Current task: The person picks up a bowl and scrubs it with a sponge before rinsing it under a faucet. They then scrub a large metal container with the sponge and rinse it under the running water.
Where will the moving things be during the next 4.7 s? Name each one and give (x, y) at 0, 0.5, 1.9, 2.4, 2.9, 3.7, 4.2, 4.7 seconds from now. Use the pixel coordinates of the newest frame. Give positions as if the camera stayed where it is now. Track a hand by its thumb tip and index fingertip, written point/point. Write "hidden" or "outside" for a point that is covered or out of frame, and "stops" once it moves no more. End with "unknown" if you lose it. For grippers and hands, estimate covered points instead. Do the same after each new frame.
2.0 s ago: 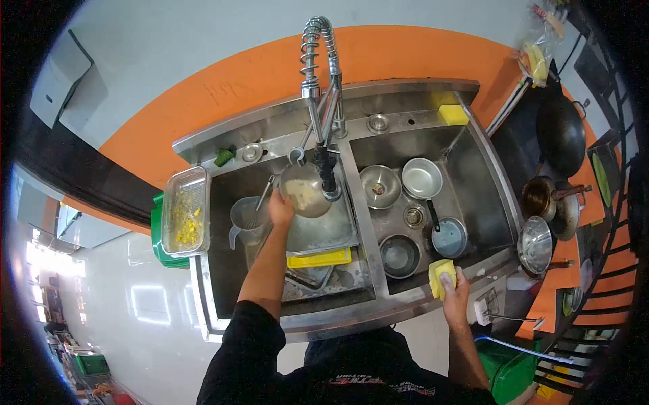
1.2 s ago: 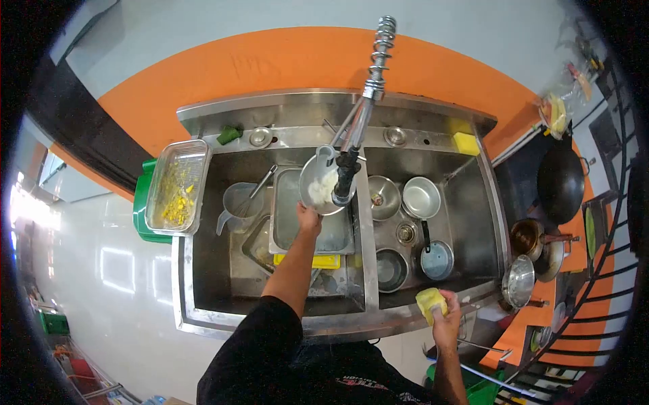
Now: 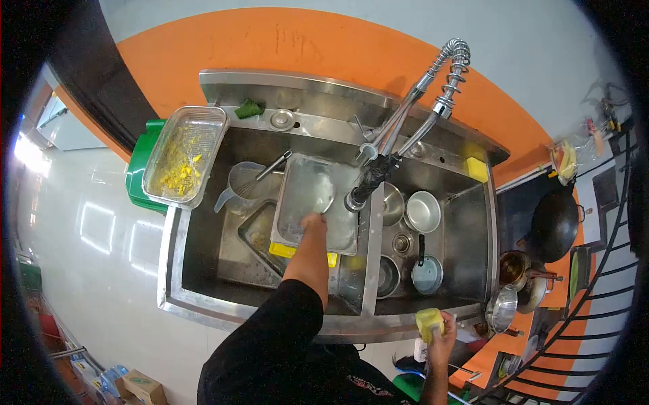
round steel mixing bowl: (315, 192) (319, 182) (335, 217) (334, 224) (334, 223) (329, 206) (325, 198) (325, 209)
yellow sponge: (429, 323) (434, 323) (430, 331) (431, 335) (432, 334) (436, 333) (437, 339) (440, 340)
left hand: (315, 213)/(312, 209) (303, 188)/(304, 185) (332, 235)/(332, 233) (339, 217)/(343, 223) (344, 226)/(339, 228) (334, 229)/(333, 222) (328, 229)/(329, 224) (309, 224)/(312, 224)
right hand: (432, 324)/(437, 313) (438, 324)/(443, 314) (435, 331)/(438, 322) (436, 334)/(439, 325) (437, 333)/(441, 324) (442, 332)/(445, 324) (444, 338)/(448, 330) (446, 339)/(451, 330)

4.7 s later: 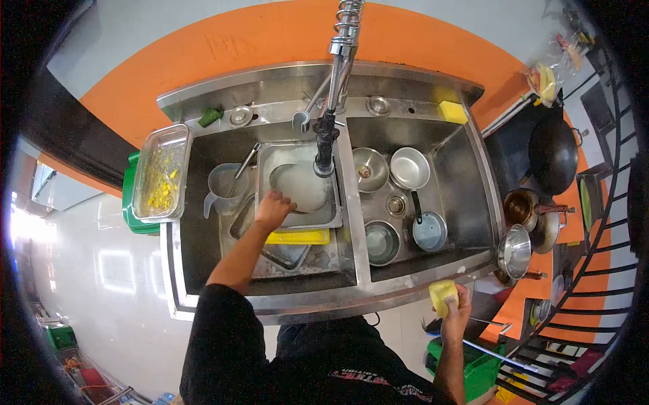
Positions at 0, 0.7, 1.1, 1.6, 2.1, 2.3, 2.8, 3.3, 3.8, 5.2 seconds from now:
round steel mixing bowl: (299, 187) (299, 170) (278, 182) (309, 180) (287, 208) (276, 235) (286, 248) (266, 262) (242, 250) (247, 242)
yellow sponge: (443, 297) (431, 293) (445, 291) (440, 270) (397, 258) (376, 253) (322, 236) (252, 230) (253, 218) (256, 232)
left hand: (286, 206)/(290, 205) (290, 180)/(289, 176) (282, 189)/(280, 187) (295, 194)/(294, 187) (265, 251)/(272, 243) (260, 274)/(263, 271) (260, 279)/(268, 273) (243, 256)/(238, 249) (191, 246)/(212, 228) (242, 266)/(226, 250)
right hand: (449, 295)/(453, 284) (439, 292)/(446, 274) (456, 293)/(457, 278) (452, 267)/(447, 258) (381, 236)/(384, 229) (365, 240)/(368, 232) (326, 238)/(322, 218) (243, 238)/(240, 224) (254, 219)/(254, 203) (256, 234)/(251, 223)

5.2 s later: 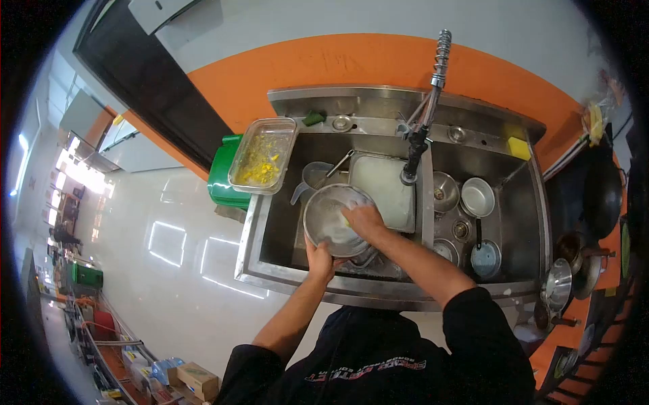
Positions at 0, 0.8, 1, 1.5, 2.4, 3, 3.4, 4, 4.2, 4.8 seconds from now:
round steel mixing bowl: (339, 220) (324, 217) (327, 216) (353, 178) (336, 190) (410, 231) (528, 220) (560, 281) stops
yellow sponge: (347, 215) (355, 195) (354, 197) hidden hidden (450, 222) (490, 259) (506, 257) (511, 257) (529, 255)
left hand: (330, 238)/(318, 223) (333, 218)/(348, 222) (323, 214)/(341, 214) (339, 200)/(343, 195) (328, 201)/(316, 199) (392, 203)/(387, 191) (515, 211)/(511, 206) (560, 271)/(556, 270) (560, 271)/(556, 269) (540, 262)/(541, 248)
right hand: (346, 217)/(344, 207) (348, 194)/(337, 192) (349, 192)/(341, 176) (357, 205)/(343, 199) (374, 205)/(359, 194) (447, 227)/(454, 217) (502, 243)/(501, 239) (488, 259)/(489, 252) (488, 261)/(490, 253) (520, 251)/(519, 249)

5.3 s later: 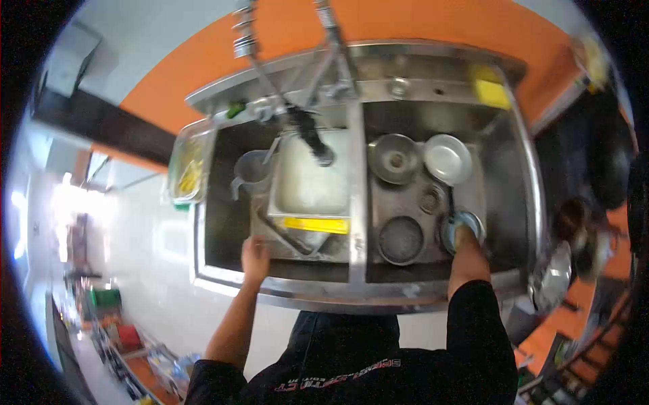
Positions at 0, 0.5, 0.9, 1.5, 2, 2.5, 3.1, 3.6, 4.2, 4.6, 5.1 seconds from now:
yellow sponge: (460, 235) (474, 227) (467, 222) (457, 235) (458, 252) (462, 251) (458, 257) (399, 220) (263, 229) (265, 173) (288, 230)
long rectangular steel pan: (294, 237) (294, 237) (294, 237) (282, 223) (283, 218) (275, 218) (248, 203) (261, 203) (298, 210) (290, 211) (292, 209)
left hand: (264, 245)/(261, 237) (281, 203)/(280, 204) (277, 207)/(273, 203) (275, 207)/(277, 207) (281, 215)/(277, 220) (265, 236)/(256, 216) (233, 212)/(240, 192) (220, 227)/(214, 199) (252, 226)/(255, 220) (244, 228)/(244, 218) (245, 228)/(240, 213)
right hand: (452, 231)/(457, 228) (471, 225)/(476, 218) (472, 217)/(485, 205) (463, 234)/(468, 224) (463, 252)/(471, 242) (467, 253)/(475, 244) (463, 258)/(471, 249) (403, 229)/(412, 206) (269, 246)/(267, 234) (269, 176)/(267, 169) (295, 225)/(294, 221)

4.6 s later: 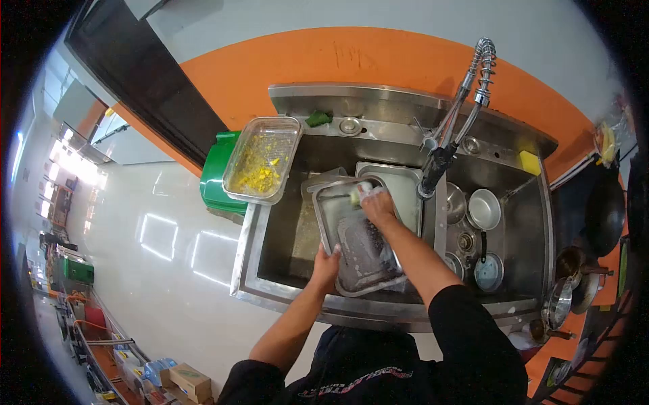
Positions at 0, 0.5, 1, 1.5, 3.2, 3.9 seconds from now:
yellow sponge: (359, 193) (376, 252) (353, 269) (336, 189) (348, 193) (387, 189)
long rectangular steel pan: (360, 235) (361, 236) (365, 221) (379, 224) (374, 234) (364, 242)
left hand: (342, 244)/(338, 233) (340, 244)/(330, 228) (345, 238)/(335, 223) (359, 246)/(352, 230) (331, 209)/(338, 216) (340, 220)/(340, 216)
right hand: (363, 197)/(360, 190) (385, 249)/(383, 245) (355, 277)/(350, 267) (329, 196)/(330, 196) (349, 216)/(352, 207) (386, 203)/(385, 199)

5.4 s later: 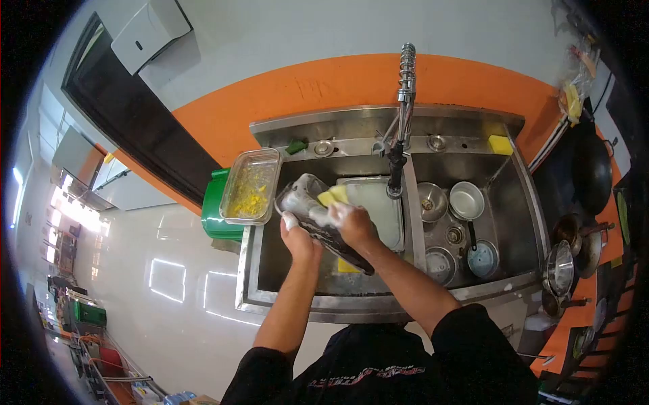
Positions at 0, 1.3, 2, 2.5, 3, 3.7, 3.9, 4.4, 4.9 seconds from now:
yellow sponge: (334, 197) hidden (318, 213) (347, 199) (366, 198) (385, 186) (335, 189) (291, 234) (330, 180)
long rectangular steel pan: (320, 221) (321, 222) (337, 221) (325, 230) (308, 215) (317, 208) (312, 204) (320, 201) (318, 214)
left hand: (285, 208)/(294, 199) (247, 206)/(258, 205) (276, 203)/(280, 224) (287, 218)/(291, 241) (323, 235)/(317, 247) (293, 254)/(287, 242) (295, 252)/(290, 244) (300, 246)/(292, 237) (290, 263)/(283, 243)
right hand: (330, 208)/(332, 206) (375, 168)/(372, 169) (326, 224)/(326, 220) (345, 208)/(350, 210) (355, 202)/(355, 198) (371, 185)/(378, 179) (341, 188)/(341, 182) (287, 239)/(286, 232) (336, 176)/(332, 166)

